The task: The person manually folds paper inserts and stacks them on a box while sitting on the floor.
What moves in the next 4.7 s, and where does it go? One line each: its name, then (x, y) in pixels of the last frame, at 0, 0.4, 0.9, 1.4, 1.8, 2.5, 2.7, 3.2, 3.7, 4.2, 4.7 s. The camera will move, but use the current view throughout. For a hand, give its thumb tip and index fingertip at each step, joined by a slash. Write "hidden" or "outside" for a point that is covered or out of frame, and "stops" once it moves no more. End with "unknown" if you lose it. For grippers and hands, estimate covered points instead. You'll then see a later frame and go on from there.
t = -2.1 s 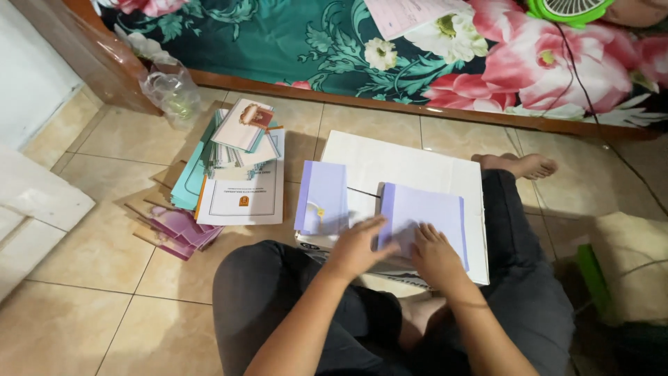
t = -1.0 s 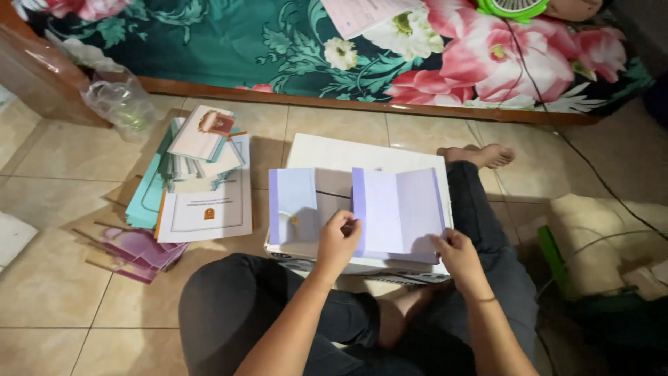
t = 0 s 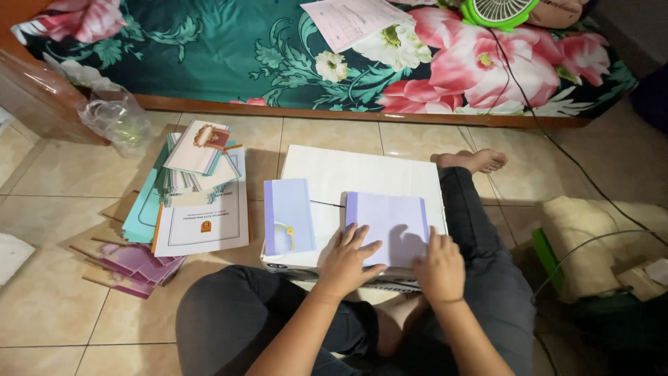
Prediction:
lavender folded paper card: (289, 216) (289, 216) (289, 216) (289, 216) (289, 216) (289, 216) (289, 216) (289, 216) (283, 206) (293, 207) (389, 226)
left hand: (385, 268)/(382, 244) (385, 265)/(370, 232) (385, 265)/(362, 230) (367, 252)/(363, 231) (366, 252)/(363, 230) (273, 222)/(275, 209) (252, 217)/(255, 205) (270, 221)/(261, 218) (271, 224)/(264, 214) (285, 221)/(279, 215) (356, 233)/(353, 218)
right hand: (419, 260)/(432, 228) (381, 228)/(380, 203) (376, 223)/(383, 202) (376, 247)/(381, 222) (369, 221)/(381, 202) (492, 143)/(488, 167) (483, 167)/(476, 161) (311, 243)/(310, 230) (302, 254)/(300, 237) (293, 237)/(309, 219) (423, 247)/(423, 241)

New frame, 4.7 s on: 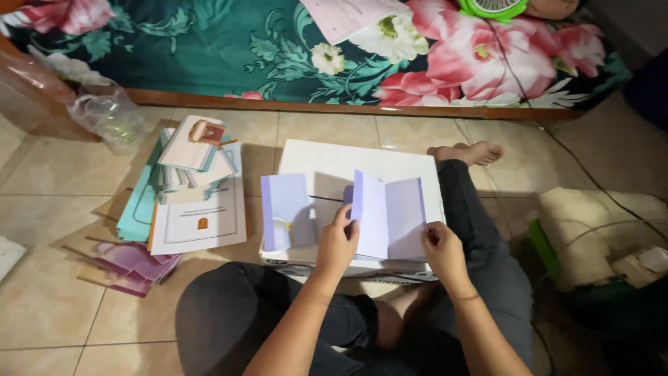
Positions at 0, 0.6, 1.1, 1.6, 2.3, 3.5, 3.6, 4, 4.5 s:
lavender folded paper card: (287, 212) (287, 212) (287, 212) (287, 212) (287, 212) (275, 202) (277, 200) (332, 205) (388, 224)
left hand: (355, 224)/(352, 209) (383, 257)/(371, 229) (379, 259)/(368, 229) (375, 259)/(366, 230) (374, 261)/(356, 225) (281, 219)/(263, 209) (282, 218)/(268, 206) (326, 221)/(325, 217) (361, 236)/(357, 224)
right hand: (423, 237)/(423, 231) (423, 240)/(430, 221) (376, 208)/(383, 188) (371, 230)/(375, 207) (372, 221)/(379, 198) (293, 253)/(296, 223) (292, 253)/(295, 221) (347, 235)/(359, 201) (418, 242)/(430, 220)

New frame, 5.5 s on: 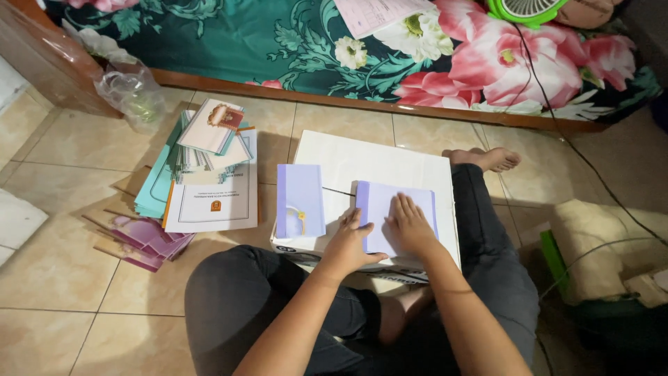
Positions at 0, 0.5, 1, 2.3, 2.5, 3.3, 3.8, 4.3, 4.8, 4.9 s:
lavender folded paper card: (301, 201) (301, 201) (301, 201) (320, 193) (372, 203) (394, 217) stops
left hand: (385, 259)/(372, 226) (384, 260)/(371, 228) (386, 259)/(372, 227) (320, 208)/(318, 208) (355, 216)/(353, 215) (385, 256)/(376, 229) (385, 259)/(375, 230) (384, 258)/(374, 229) (368, 249)/(357, 224) (325, 217)/(320, 207)
right hand: (389, 222)/(395, 199) (386, 242)/(394, 219) (391, 242)/(395, 217) (319, 227)/(340, 197) (389, 228)/(394, 216) (411, 248)/(415, 228) (387, 229)/(392, 207) (380, 205)/(390, 186) (373, 251)/(389, 231) (349, 236)/(363, 217)

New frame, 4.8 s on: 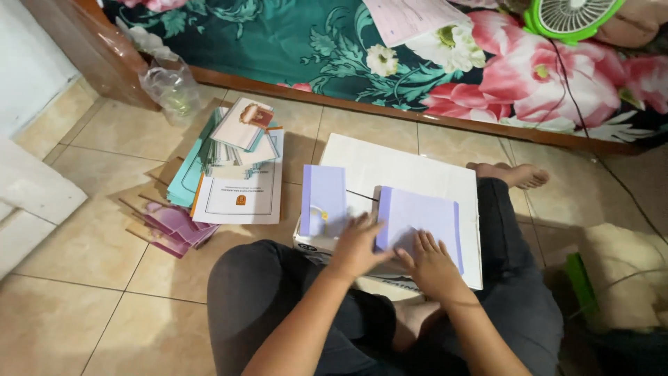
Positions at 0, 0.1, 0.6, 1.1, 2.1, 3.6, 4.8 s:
lavender folded paper card: (324, 201) (324, 201) (327, 190) (347, 184) (423, 227) (416, 225) (416, 225)
left hand: (392, 251)/(383, 225) (352, 214)/(348, 204) (322, 205)/(307, 197) (336, 203)/(335, 205) (404, 243)/(403, 226) (406, 265)/(399, 230) (312, 205)/(299, 197)
right hand: (396, 253)/(413, 236) (374, 236)/(388, 219) (329, 227)/(340, 209) (332, 215)/(353, 199) (451, 240)/(463, 232) (409, 237)/(415, 213) (329, 238)/(330, 211)

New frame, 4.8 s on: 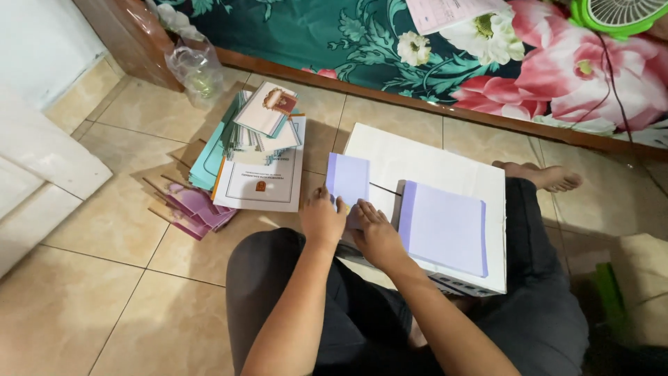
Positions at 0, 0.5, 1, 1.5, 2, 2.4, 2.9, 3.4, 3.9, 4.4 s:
lavender folded paper card: (348, 185) (375, 187) (455, 227) stops
left hand: (340, 199)/(326, 190) (364, 198)/(362, 200) (416, 226)/(416, 206) (439, 268)/(432, 235) stops
right hand: (354, 234)/(357, 206) (377, 214)/(392, 198) (480, 261)/(493, 246) (478, 265)/(494, 244) (436, 242)/(445, 217) (435, 247)/(446, 224) (433, 214)/(445, 198) (435, 237)/(445, 217) (438, 263)/(446, 236) (440, 274)/(446, 245)

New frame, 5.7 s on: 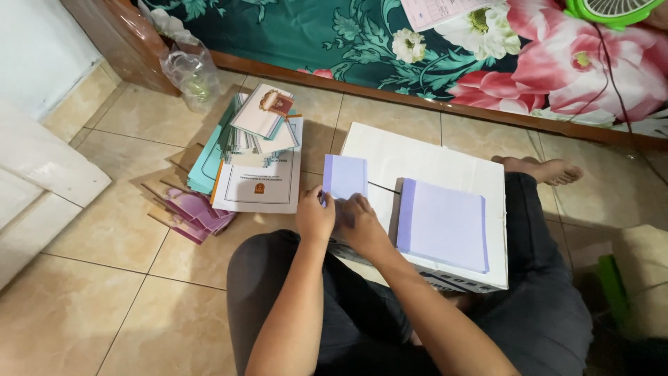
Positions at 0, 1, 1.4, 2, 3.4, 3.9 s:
lavender folded paper card: (345, 186) (371, 177) (384, 180) (379, 187) (451, 226) (452, 226)
left hand: (327, 196)/(321, 190) (357, 192)/(352, 197) (367, 198)/(362, 201) (370, 198)/(370, 199) (438, 260)/(429, 229) (434, 263)/(428, 231)
right hand: (339, 227)/(347, 202) (353, 208)/(384, 179) (372, 208)/(405, 174) (377, 214)/(394, 193) (478, 255)/(492, 236) (474, 254)/(493, 231)

